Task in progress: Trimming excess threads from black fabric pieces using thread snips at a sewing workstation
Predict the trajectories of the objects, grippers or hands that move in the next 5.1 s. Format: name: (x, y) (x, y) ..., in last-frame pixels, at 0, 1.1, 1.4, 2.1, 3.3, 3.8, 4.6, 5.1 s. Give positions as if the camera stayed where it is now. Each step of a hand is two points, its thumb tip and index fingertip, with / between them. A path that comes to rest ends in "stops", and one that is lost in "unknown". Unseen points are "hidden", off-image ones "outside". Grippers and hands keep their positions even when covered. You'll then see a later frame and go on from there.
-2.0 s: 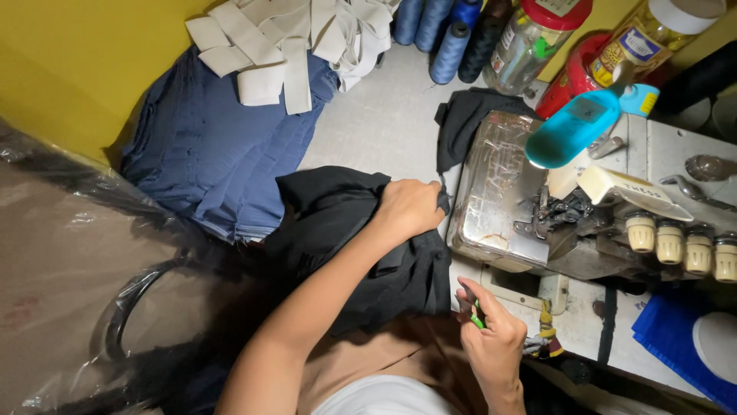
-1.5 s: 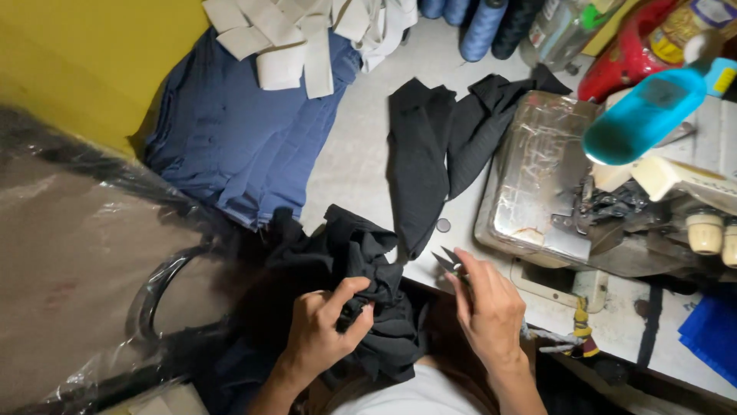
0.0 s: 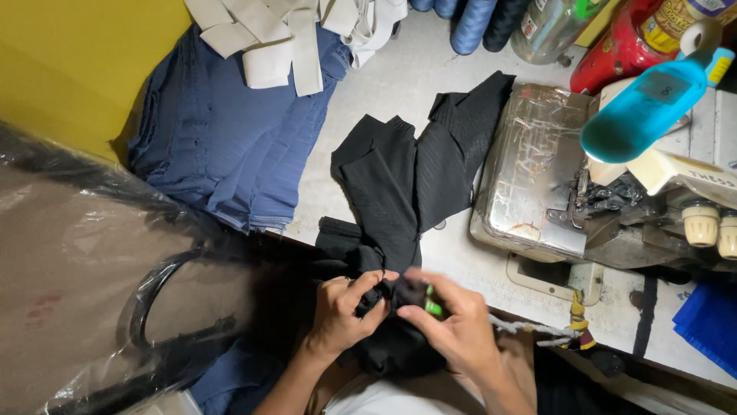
green thread snips: (430, 304) (446, 248) (431, 309) (695, 308) (710, 326) stops
bundle of black fabric pieces: (386, 254) (391, 246) (407, 249) (552, 380) outside outside outside (654, 408)
left hand: (384, 295)/(391, 276) (390, 298)/(389, 282) (406, 319)/(394, 264) outside outside outside (575, 408)/outside (520, 376)/(573, 362)
right hand: (400, 310)/(407, 276) (450, 253)/(433, 230) (418, 301)/(413, 297) (708, 327)/(727, 311) outside outside outside (675, 381)/(646, 392)

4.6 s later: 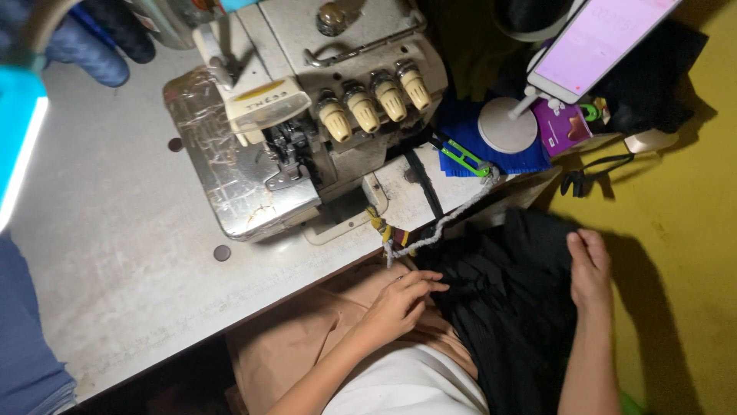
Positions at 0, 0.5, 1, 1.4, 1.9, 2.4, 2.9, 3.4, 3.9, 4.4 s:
bundle of black fabric pieces: (512, 300) (465, 241) stops
black ribbed fabric piece: (518, 282) (401, 325) (266, 339) (210, 325) (245, 245) (249, 251) (294, 235) (270, 211) (266, 190) (272, 183)
left hand: (418, 296)/(445, 289) (323, 340)/(342, 296) (275, 301)/(247, 311) (88, 353)/(100, 316) (237, 176)/(211, 146) (271, 219)/(270, 186) (276, 194)/(258, 153) (257, 147)/(230, 98) (210, 69)/(220, 42) (168, 155)/(167, 171)
right hand: (575, 236)/(576, 232) (382, 263)/(384, 281) (261, 294)/(251, 249) (312, 312)/(299, 313) (349, 276)/(336, 274) unknown

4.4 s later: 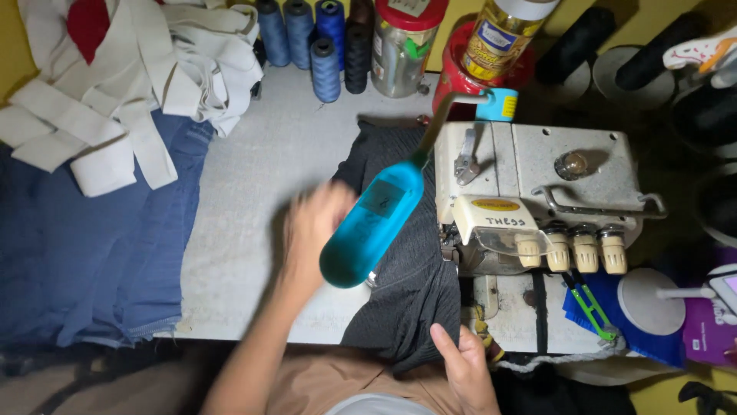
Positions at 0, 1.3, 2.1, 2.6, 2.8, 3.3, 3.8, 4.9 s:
black ribbed fabric piece: (409, 248) (375, 256) (369, 212) (361, 195) (357, 201) (330, 216) (349, 216) (372, 285)
left hand: (373, 209)/(358, 215) (436, 282)/(430, 229) (411, 172)/(422, 137) (376, 130)/(365, 143) (338, 155)/(328, 172) (415, 285)/(423, 248) (433, 279)/(445, 259) (378, 249)/(397, 246)
right hand: (437, 330)/(426, 322) (424, 354)/(434, 329) (436, 301)/(437, 281) (396, 301)/(417, 269) (395, 296)/(406, 271) (426, 322)/(421, 311) (456, 317)/(450, 314) (425, 318)/(428, 305)

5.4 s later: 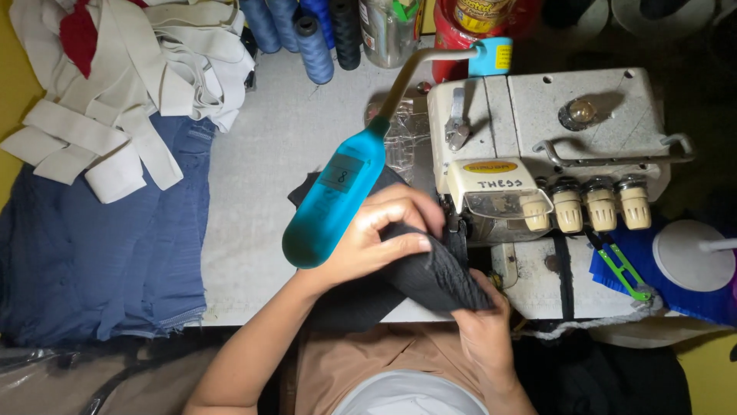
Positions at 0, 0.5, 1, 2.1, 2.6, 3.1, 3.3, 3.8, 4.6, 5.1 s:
green thread snips: (621, 266) (621, 266) (621, 266) (621, 266) (621, 266) (617, 267) (624, 294) (433, 245) (647, 278) (626, 279)
black ribbed fabric piece: (391, 265) (390, 269) (391, 269) (369, 247) (353, 213) (337, 211) (330, 221) (315, 231) (251, 220) (275, 210)
left hand: (433, 243)/(425, 239) (447, 225)/(428, 221) (437, 223)/(428, 219) (447, 272)/(447, 240) (438, 233)/(419, 198) (410, 170)/(408, 138) (394, 148)/(374, 153) (347, 210)/(344, 213) (106, 256)/(86, 244) (349, 277)/(341, 272)
right hand: (443, 295)/(456, 273) (494, 281)/(454, 269) (450, 291)/(451, 282) (465, 296)/(451, 322) (461, 257)/(445, 280) (611, 281)/(634, 263) (619, 303)/(627, 287) (430, 246)/(438, 230) (630, 273)/(652, 263) (487, 310)/(479, 300)

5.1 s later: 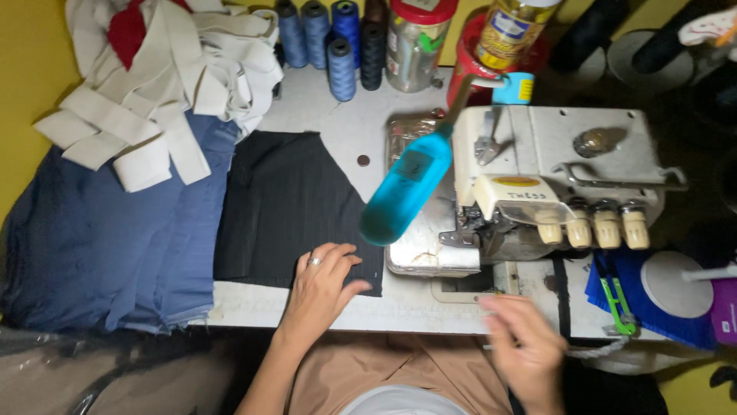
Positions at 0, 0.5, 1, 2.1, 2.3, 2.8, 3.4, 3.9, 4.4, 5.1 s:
black ribbed fabric piece: (294, 210) (347, 314) (412, 303) (419, 295) (422, 285) (416, 262) (420, 257) (408, 230) (409, 243) (403, 219)
left hand: (362, 279)/(354, 273) (367, 294)/(368, 295) (433, 215)/(432, 217) (460, 249)/(460, 208) (458, 233)/(455, 187) (447, 172)/(444, 139) (444, 102)/(418, 120) (455, 242)/(449, 221) (457, 234)/(446, 189) (420, 131)/(435, 115)
right hand: (495, 314)/(487, 305) (364, 352)/(364, 325) (430, 350)/(424, 334) (455, 347)/(443, 330) (451, 350)/(438, 332) (463, 328)/(454, 331) (474, 297)/(462, 294) (463, 333)/(479, 305) (461, 339)/(465, 318) (456, 295)/(462, 272)

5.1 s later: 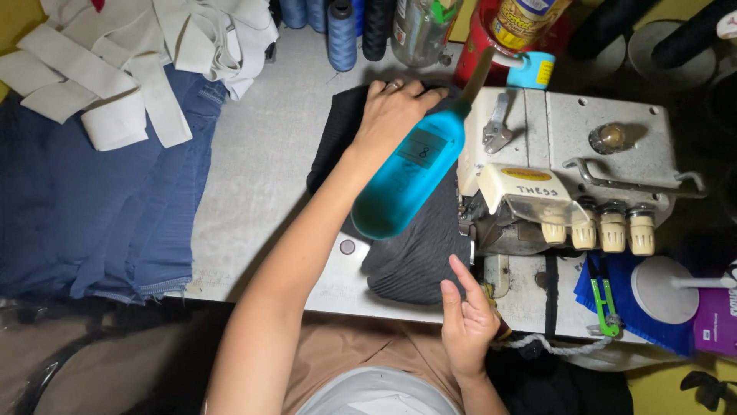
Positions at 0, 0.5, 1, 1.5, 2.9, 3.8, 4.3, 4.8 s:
black ribbed fabric piece: (397, 202) (389, 169) (374, 162) (351, 176) (328, 194) (394, 246) (398, 256) (401, 252)
left hand: (424, 108)/(442, 92) (425, 71)/(411, 69) (349, 86)/(337, 92) (432, 250)/(443, 212) (182, 128)/(174, 126) (476, 263)/(469, 252) (458, 221)/(450, 218) (460, 218)/(454, 214)
right hand: (447, 285)/(455, 262) (450, 266)/(451, 239) (404, 265)/(421, 238) (426, 287)/(425, 275) (440, 283)/(438, 274) (442, 294)/(453, 275) (482, 297)/(464, 278) (463, 289)/(453, 283)

